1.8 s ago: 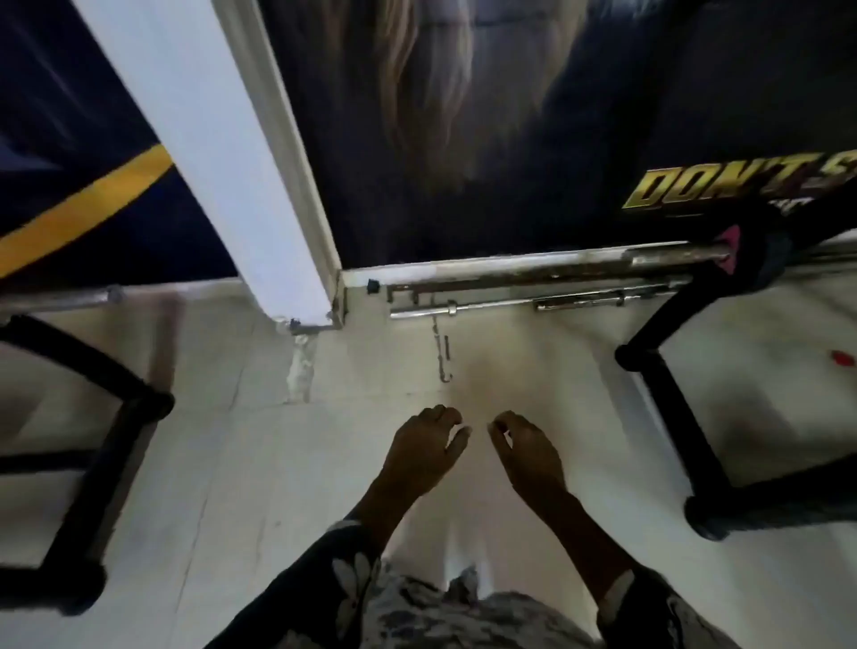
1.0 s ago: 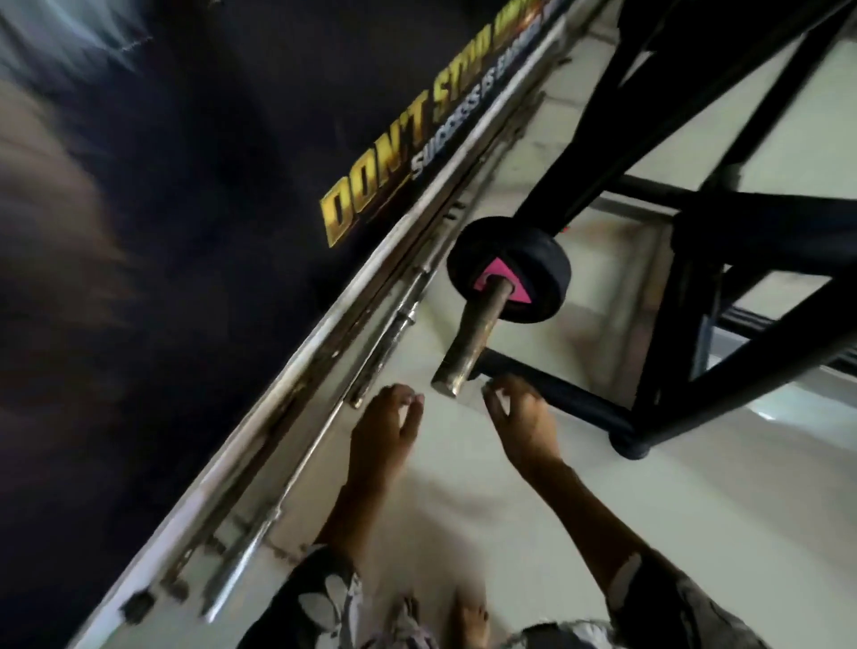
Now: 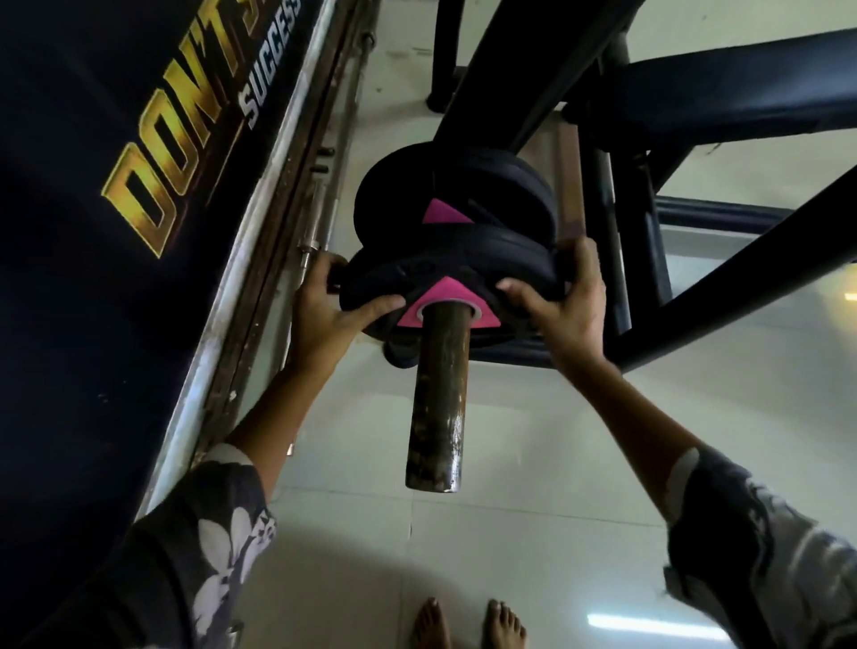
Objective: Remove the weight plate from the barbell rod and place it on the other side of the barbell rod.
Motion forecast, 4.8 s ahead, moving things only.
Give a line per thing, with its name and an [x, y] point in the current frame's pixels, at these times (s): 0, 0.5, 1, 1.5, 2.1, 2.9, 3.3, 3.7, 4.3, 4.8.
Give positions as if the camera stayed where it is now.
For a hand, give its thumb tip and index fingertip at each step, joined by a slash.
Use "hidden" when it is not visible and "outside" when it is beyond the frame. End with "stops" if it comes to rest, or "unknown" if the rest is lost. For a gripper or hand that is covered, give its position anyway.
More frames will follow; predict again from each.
black weight plate with pink triangle: [447, 290] [441, 396] outside hidden hidden hidden hidden hidden hidden hidden
left hand: [405, 292]/[363, 261] [408, 393]/[373, 377] outside unknown
right hand: [495, 269]/[536, 257] [485, 399]/[518, 383] outside unknown

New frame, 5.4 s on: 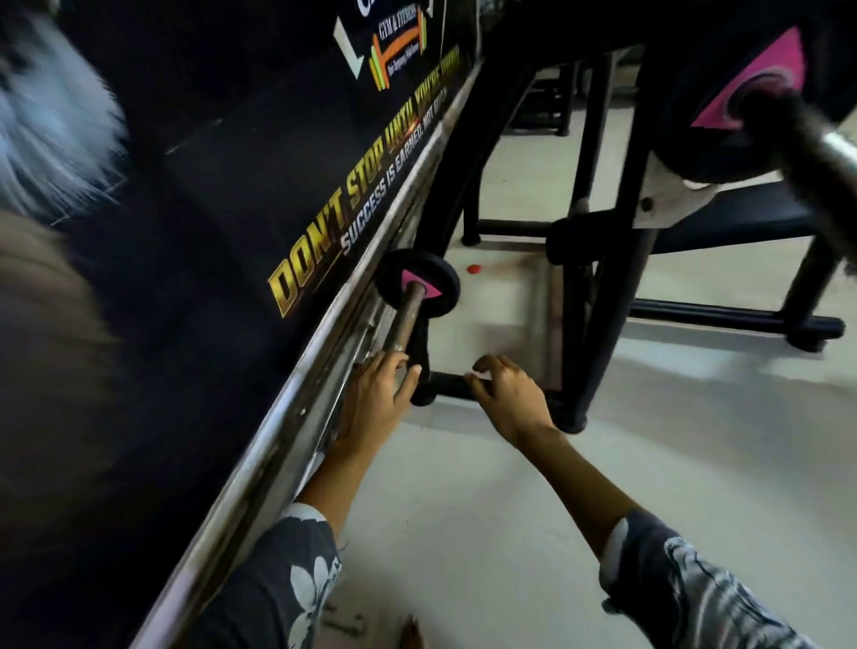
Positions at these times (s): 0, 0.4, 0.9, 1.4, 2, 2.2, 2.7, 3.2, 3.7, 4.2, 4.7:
black weight plate with pink triangle: [416, 284] [416, 284] [417, 283] [398, 340] [385, 429] [470, 421] outside [806, 228] [743, 141] [732, 123] [723, 110]
left hand: [417, 366]/[409, 363] [377, 304]/[371, 303] [400, 272]/[390, 264] [376, 317]/[366, 319] [337, 394]/[334, 383] [434, 392]/[412, 359] outside/[818, 259] outside/[787, 154] [784, 52]/[701, 32] [770, 33]/[704, 33] [819, 157]/[734, 121]
right hand: [469, 373]/[477, 368] [428, 300]/[439, 291] [428, 278]/[438, 271] [411, 326]/[428, 325] [404, 405]/[424, 403] [515, 399]/[533, 399] outside outside outside [851, 27]/outside outside

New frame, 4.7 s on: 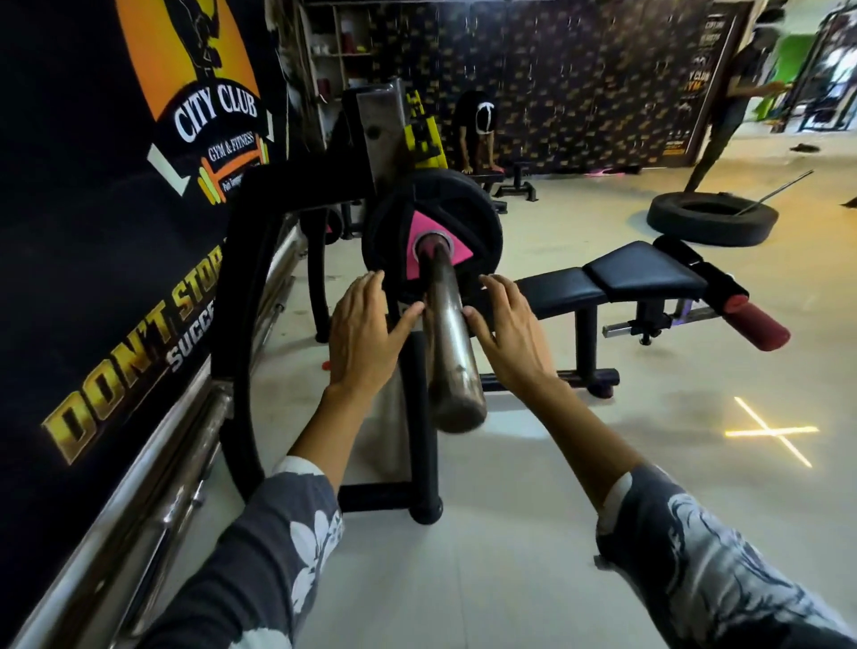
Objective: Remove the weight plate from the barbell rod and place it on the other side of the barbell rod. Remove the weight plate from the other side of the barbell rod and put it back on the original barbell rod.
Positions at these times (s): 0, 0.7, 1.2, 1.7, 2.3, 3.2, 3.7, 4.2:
left hand: [421, 301]/[379, 271] outside/[462, 621] outside outside outside outside [839, 210]/[830, 215] [719, 189]/[715, 194]
right hand: [464, 305]/[482, 277] outside/[523, 628] outside outside outside outside [853, 209]/[851, 215] [727, 182]/[724, 187]

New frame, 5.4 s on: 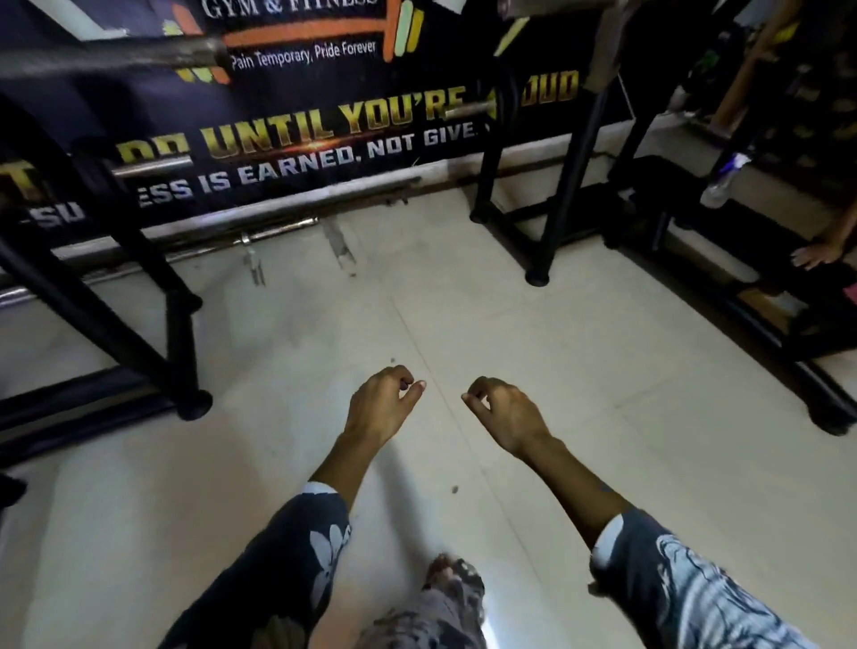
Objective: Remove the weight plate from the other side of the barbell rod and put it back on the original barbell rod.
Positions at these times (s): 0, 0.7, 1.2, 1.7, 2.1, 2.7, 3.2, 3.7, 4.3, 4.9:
black weight plate with pink triangle: hidden hidden [112, 174] [112, 174] [112, 174] [130, 165] [161, 152] [231, 98] [280, 28] [207, 30]
left hand: [420, 382]/[410, 387] [388, 167]/[380, 175] [288, 117]/[285, 125] [178, 110]/[177, 116] [122, 163]/[95, 173] [130, 157]/[114, 173] [156, 147]/[148, 157] [223, 92]/[213, 103] [274, 26]/[275, 31] [180, 7]/[174, 28]
right hand: [468, 392]/[473, 397] [407, 161]/[410, 169] [300, 112]/[304, 118] [193, 107]/[194, 112] [117, 149]/[101, 142] [124, 145]/[118, 150] [152, 133]/[149, 139] [223, 77]/[222, 97] [261, 3]/[258, 24] outside/[180, 17]

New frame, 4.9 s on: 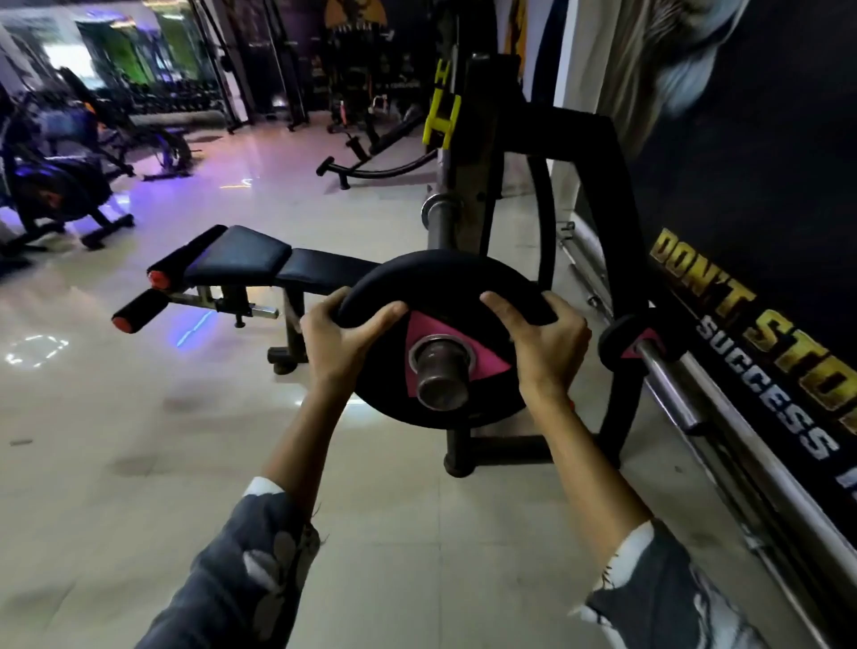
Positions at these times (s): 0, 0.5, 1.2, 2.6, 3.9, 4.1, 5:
black weight plate with pink triangle: [441, 348] [446, 257] [443, 219] [436, 213] stops
black weight plate with pink triangle: [643, 344] [643, 344] [643, 344] [643, 344] [643, 340] [652, 350] [744, 523]
left hand: [401, 300]/[381, 306] [418, 216]/[388, 232] [424, 187]/[390, 187] [585, 544]/[557, 519] [639, 332]/[627, 323] [648, 335]/[629, 336] [751, 505]/[706, 486]
right hand: [483, 293]/[508, 313] [471, 208]/[493, 233] [474, 167]/[487, 180] [636, 556]/[635, 534] [666, 323]/[669, 328] [679, 329]/[678, 339] [812, 483]/[797, 488]

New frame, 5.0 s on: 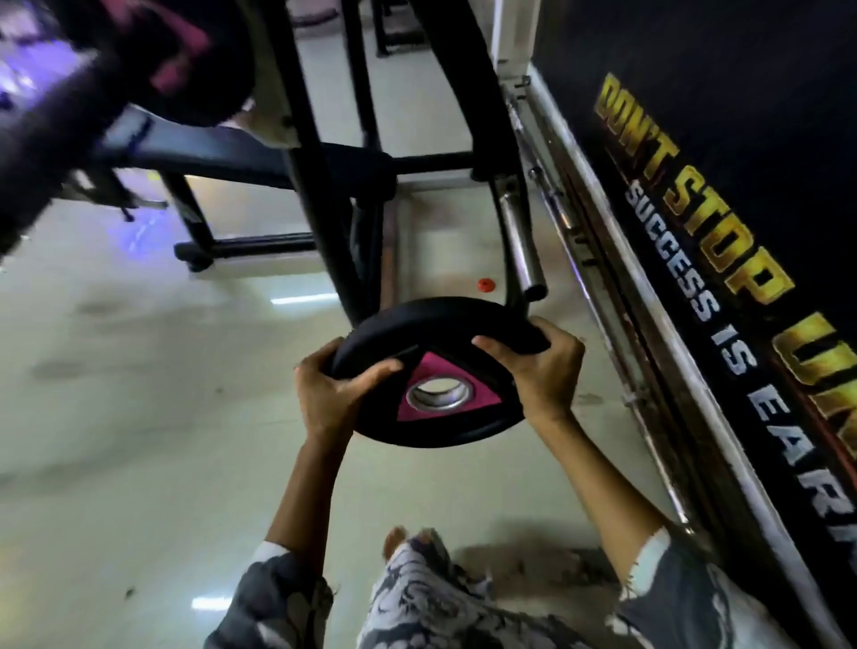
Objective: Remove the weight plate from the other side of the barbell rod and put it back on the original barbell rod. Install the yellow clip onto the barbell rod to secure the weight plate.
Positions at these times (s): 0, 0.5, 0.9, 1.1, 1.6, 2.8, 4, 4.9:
black weight plate with pink triangle: [439, 380] outside outside outside [22, 115] [114, 28] [127, 29] [127, 29]
left hand: [403, 360]/[382, 345] outside outside outside outside outside outside outside
right hand: [470, 332]/[495, 340] outside/[98, 239] outside outside/[20, 174] outside/[112, 14] outside outside outside

